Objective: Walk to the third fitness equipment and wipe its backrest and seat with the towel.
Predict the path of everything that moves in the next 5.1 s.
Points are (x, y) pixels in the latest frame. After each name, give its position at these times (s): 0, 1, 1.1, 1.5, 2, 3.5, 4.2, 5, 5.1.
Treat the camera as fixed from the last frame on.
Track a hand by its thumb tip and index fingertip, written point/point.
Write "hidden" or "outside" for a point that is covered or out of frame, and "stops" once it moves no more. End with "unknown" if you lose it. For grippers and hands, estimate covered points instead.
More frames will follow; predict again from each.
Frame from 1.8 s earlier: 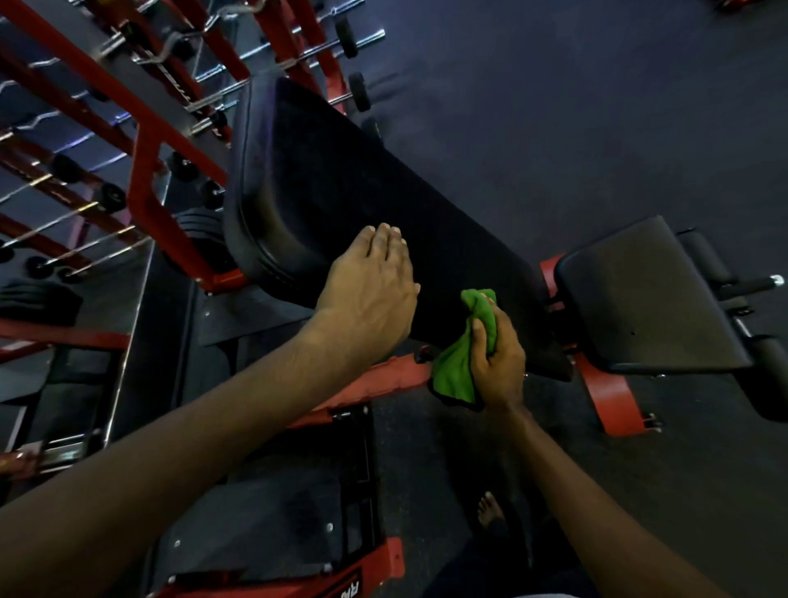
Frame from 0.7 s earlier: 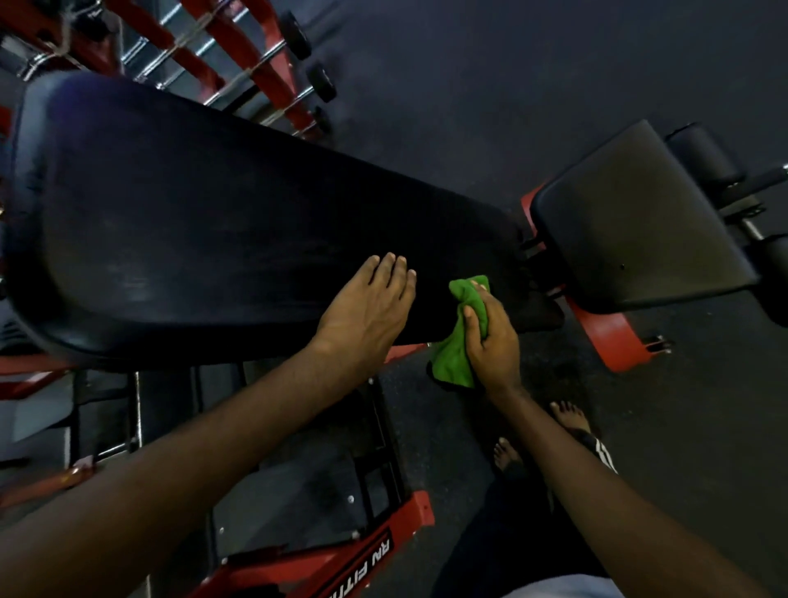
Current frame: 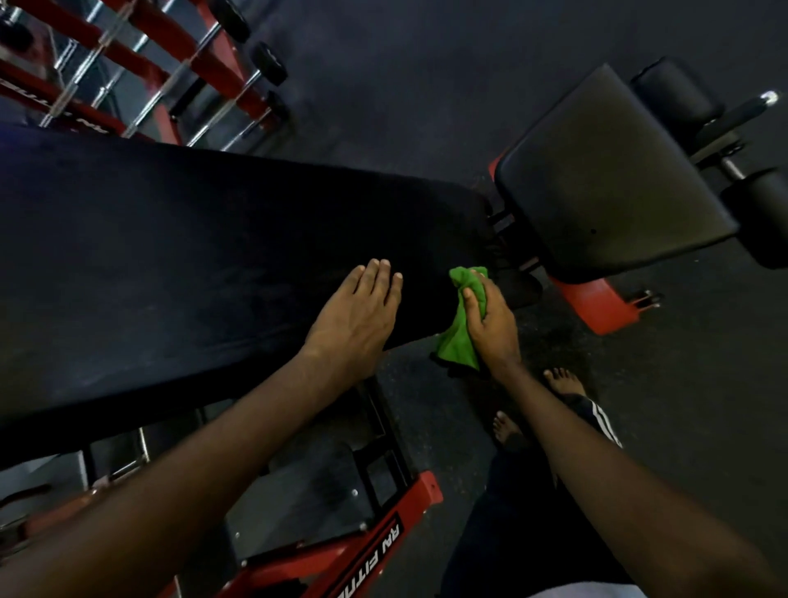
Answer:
green and black towel: (461, 318) (483, 309) (496, 304) (488, 309) (509, 303) (470, 227) (461, 210) (444, 198) (451, 197)
left hand: (388, 336)/(397, 262) (440, 328)/(443, 260) (441, 326)/(445, 260) (442, 319)/(447, 256) (453, 321)/(445, 254) (471, 248)/(454, 219) (471, 253)/(452, 222) (462, 249)/(443, 222) (462, 252)/(444, 222)
right hand: (465, 292)/(472, 276) (487, 285)/(496, 275) (500, 275)/(504, 274) (494, 281)/(500, 274) (510, 266)/(512, 267) (462, 212)/(462, 193) (457, 192)/(457, 175) (444, 172)/(443, 169) (454, 175)/(453, 174)

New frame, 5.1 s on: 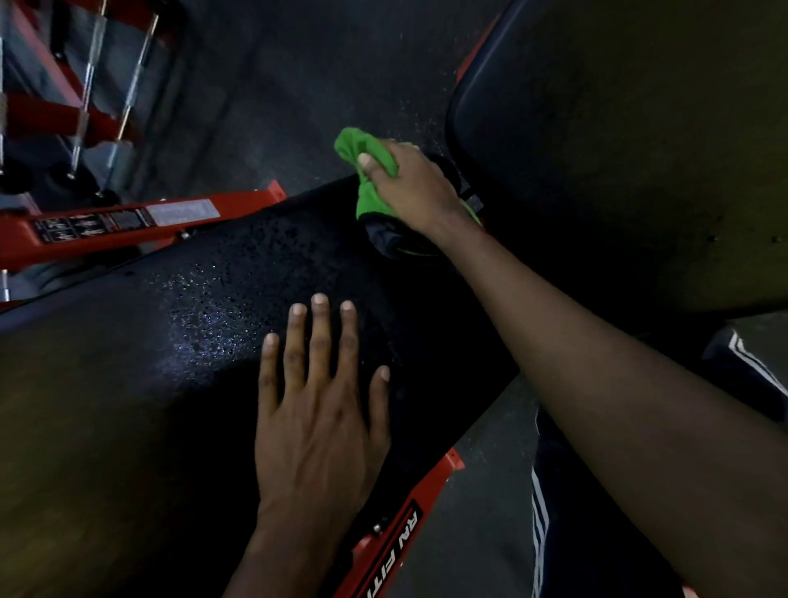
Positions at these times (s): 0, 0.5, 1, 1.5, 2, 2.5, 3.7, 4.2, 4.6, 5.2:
green and black towel: (374, 200) (392, 205) (392, 262) (393, 263) (296, 268) (309, 303) (264, 278) (279, 372) (237, 380) (215, 395)
left hand: (373, 374)/(336, 310) (378, 374)/(337, 309) (376, 380)/(339, 314) (356, 383)/(314, 312) (261, 418)/(202, 344) (263, 415)/(200, 341) (229, 477)/(173, 391) (222, 470)/(172, 388) (184, 489)/(138, 410) (144, 528)/(94, 443)
right hand: (365, 164)/(373, 147) (380, 157)/(388, 141) (354, 248)/(349, 187) (374, 227)/(369, 179) (249, 217)/(242, 173) (279, 279)/(256, 217) (213, 219)/(240, 174) (222, 331)/(210, 275) (201, 380)/(195, 321) (171, 420)/(169, 315)

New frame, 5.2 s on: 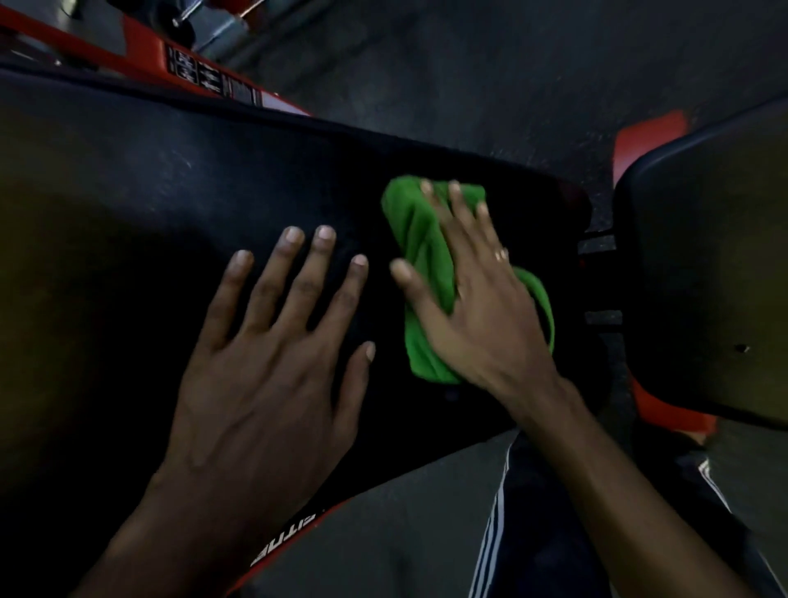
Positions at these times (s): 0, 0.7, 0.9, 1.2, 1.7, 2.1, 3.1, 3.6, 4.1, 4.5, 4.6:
green and black towel: (437, 277) (402, 343) (406, 243) (418, 335) (441, 260) (335, 314) (236, 374) (255, 277) (137, 219) (206, 395) (236, 290)
left hand: (352, 349)/(335, 262) (316, 362)/(294, 262) (321, 359)/(295, 259) (325, 356)/(294, 254) (322, 353)/(292, 248) (167, 370)/(103, 227) outside outside outside outside outside
right hand: (402, 278)/(430, 197) (375, 316)/(367, 252) (391, 191)/(386, 141) (410, 299)/(410, 250) (439, 223)/(461, 191) (308, 265)/(305, 204) (173, 382)/(171, 252) (204, 219)/(202, 147) (43, 118)/(37, 24) (196, 364)/(123, 286) (202, 232)/(188, 144)

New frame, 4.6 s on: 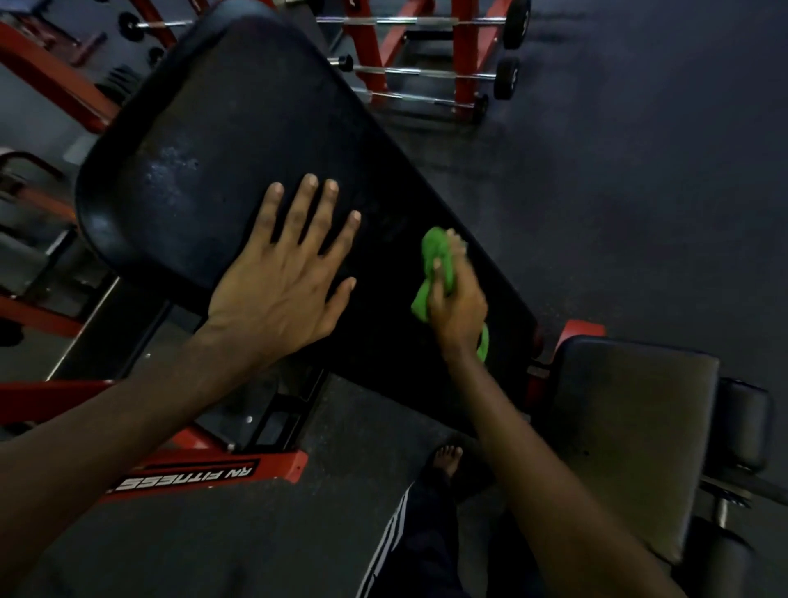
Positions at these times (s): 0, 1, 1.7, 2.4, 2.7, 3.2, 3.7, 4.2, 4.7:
green and black towel: (433, 286) (435, 356) (390, 343) (374, 319) (375, 220) (320, 231) (321, 301) (318, 110) (323, 186)
left hand: (355, 275)/(352, 199) (352, 272)/(353, 200) (317, 267)/(329, 193) (313, 267)/(325, 192) (269, 263)/(271, 192) (228, 239)/(206, 148) (223, 230)/(198, 143) stops
right hand: (443, 262)/(455, 233) (433, 348)/(449, 312) (393, 314)/(407, 283) (371, 289)/(384, 251) (381, 172)/(391, 135) (307, 175)/(305, 128) (303, 288)/(303, 242) (303, 41)/(312, 27) (314, 139)/(318, 101)

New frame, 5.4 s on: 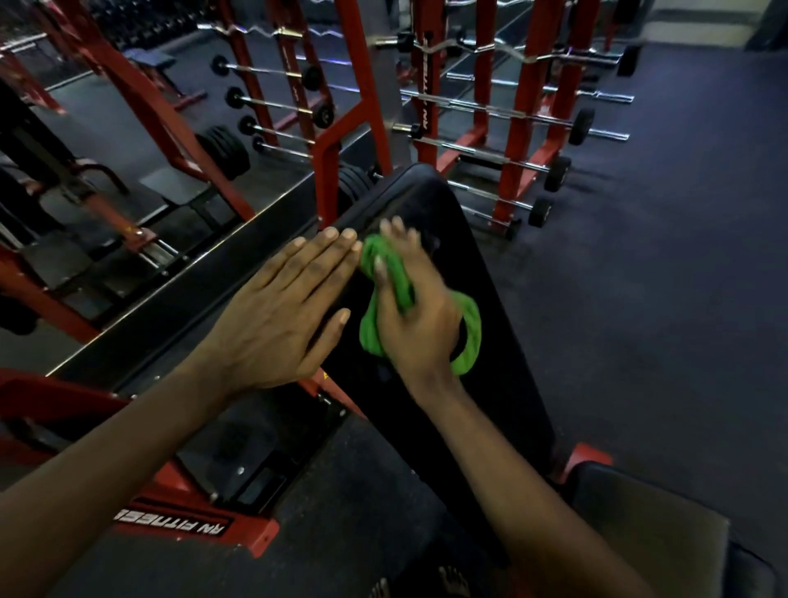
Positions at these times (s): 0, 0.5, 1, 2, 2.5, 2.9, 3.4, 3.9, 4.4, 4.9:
green and black towel: (392, 300) (389, 342) (387, 322) (403, 221) (405, 254) (474, 276) (433, 239) (456, 254) (487, 312) (467, 307)
left hand: (342, 300)/(346, 236) (340, 302)/(352, 247) (338, 302)/(351, 252) (347, 305)/(352, 246) (350, 301)/(352, 252) (386, 272)/(386, 224) (395, 277)/(394, 218) (424, 254)/(429, 197) (431, 257)/(433, 198) (430, 260)/(430, 201)
right hand: (385, 250)/(392, 213) (380, 328)/(398, 288) (378, 316)/(397, 281) (397, 181)/(407, 149) (403, 242)/(403, 195) (480, 232)/(481, 214) (421, 231)/(436, 184) (462, 231)/(467, 201) (497, 280)/(500, 260) (477, 284)/(486, 261)

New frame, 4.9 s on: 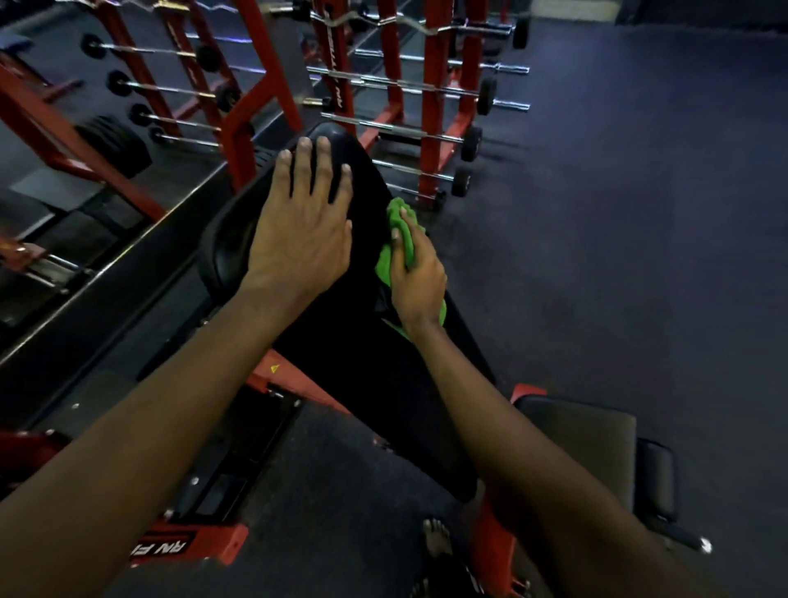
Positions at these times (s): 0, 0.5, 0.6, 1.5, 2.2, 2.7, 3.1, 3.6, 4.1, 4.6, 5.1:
green and black towel: (394, 261) (437, 360) (465, 372) (676, 464) (631, 456) (596, 465) (559, 442) (550, 422) (558, 412) (561, 414) (571, 414)
left hand: (349, 215)/(340, 157) (366, 236)/(357, 192) (391, 267)/(385, 227) (562, 468)/(538, 424) (570, 514)/(541, 485) (563, 508)/(537, 491) (563, 512)/(533, 500) (561, 513)/(531, 501) (560, 495)/(532, 481) (563, 467)/(539, 450) (563, 468)/(539, 451)
right hand: (400, 238)/(405, 215) (450, 321)/(451, 307) (473, 328)/(473, 313) (677, 423)/(652, 394) (615, 450)/(591, 432) (580, 482)/(555, 467) (535, 464)/(519, 449) (518, 435)/(510, 425) (548, 408)/(537, 396) (549, 406)/(539, 395) (560, 413)/(548, 399)

